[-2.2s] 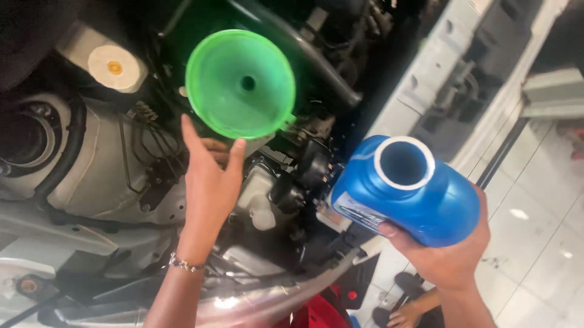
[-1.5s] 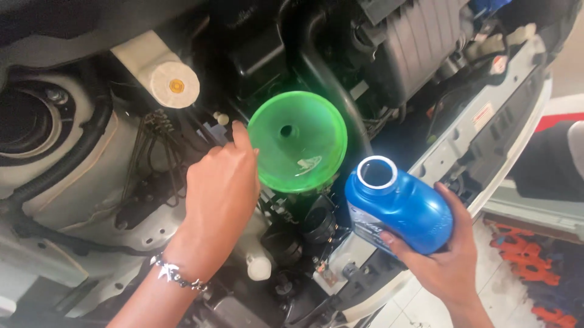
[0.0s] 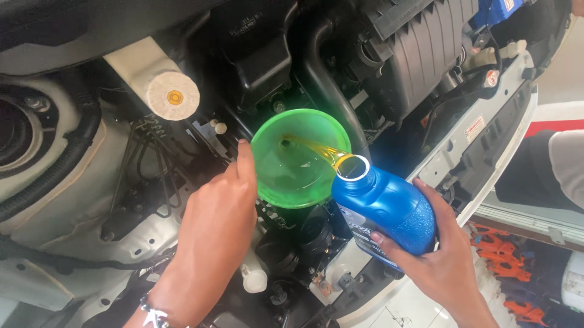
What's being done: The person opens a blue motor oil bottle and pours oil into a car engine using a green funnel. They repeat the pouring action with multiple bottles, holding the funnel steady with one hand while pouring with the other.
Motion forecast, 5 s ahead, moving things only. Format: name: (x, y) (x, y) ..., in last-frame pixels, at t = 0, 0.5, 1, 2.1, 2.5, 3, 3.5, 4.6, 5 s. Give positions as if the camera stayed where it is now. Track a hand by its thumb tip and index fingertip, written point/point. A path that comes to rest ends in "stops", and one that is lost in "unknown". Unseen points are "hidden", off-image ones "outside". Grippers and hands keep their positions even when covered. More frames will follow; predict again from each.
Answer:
blue motor oil bottle: (387, 214) (387, 221) (384, 226) (383, 232) (382, 233) stops
left hand: (236, 200)/(240, 142) (232, 203)/(239, 141) (237, 196)/(248, 128) stops
right hand: (376, 240)/(419, 181) (378, 246)/(421, 184) (375, 249)/(419, 188) (371, 252)/(416, 188) (370, 253)/(415, 187) (369, 252)/(415, 186) (371, 251)/(415, 182) (366, 247)/(412, 177) (364, 246)/(411, 176)

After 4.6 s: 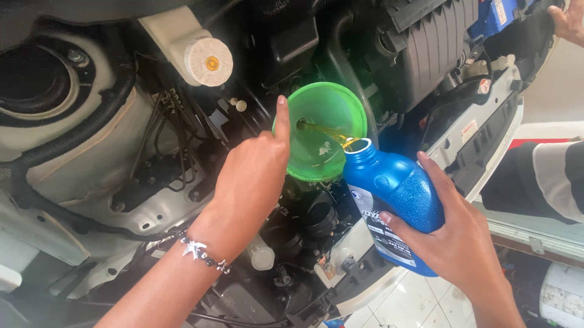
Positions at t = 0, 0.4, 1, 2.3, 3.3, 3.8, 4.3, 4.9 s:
left hand: (260, 169)/(276, 96) (258, 172)/(276, 97) (259, 170)/(277, 97) (272, 159)/(281, 99) (260, 165)/(282, 98) stops
right hand: (381, 216)/(425, 153) (379, 215)/(424, 152) (382, 214)/(424, 146) (374, 222)/(418, 144) (371, 218)/(408, 134) (373, 214)/(410, 131) (380, 211)/(422, 139) (379, 208)/(424, 136)

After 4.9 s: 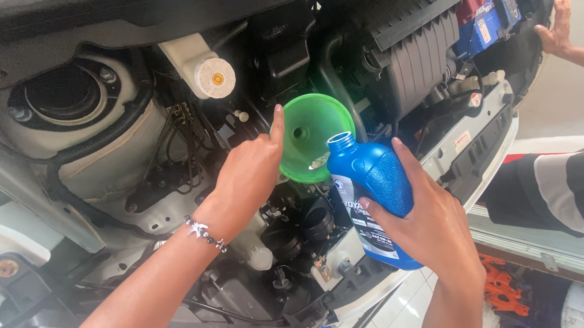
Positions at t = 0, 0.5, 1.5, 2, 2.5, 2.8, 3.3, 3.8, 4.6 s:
blue motor oil bottle: (375, 197) (374, 195) (374, 199) (379, 202) (382, 200) (380, 190) (369, 170) (388, 145) (384, 141)
right hand: (362, 202)/(401, 138) (363, 202)/(399, 136) (361, 203)/(389, 132) (366, 205)/(394, 132) (367, 204)/(391, 127) (368, 201)/(380, 122) (359, 190)/(357, 132) (357, 162)/(321, 127) (349, 156)/(311, 126)

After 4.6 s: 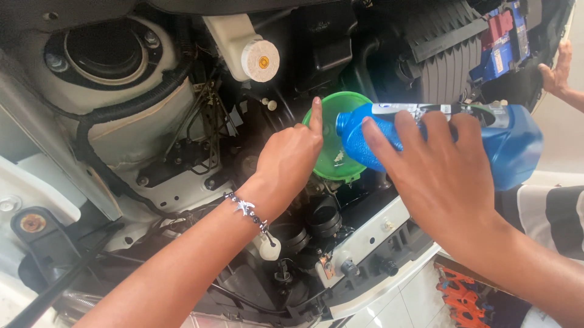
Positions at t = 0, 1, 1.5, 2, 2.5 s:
blue motor oil bottle: (440, 146) (402, 167) (401, 180) (410, 211) outside
left hand: (297, 152)/(315, 98) (294, 153)/(313, 96) (294, 152)/(317, 96) (310, 150)/(332, 101) (333, 313)/(344, 279)
right hand: (399, 156)/(369, 122) (386, 181)/(350, 147) (392, 204)/(404, 147) (399, 218)/(465, 177) outside

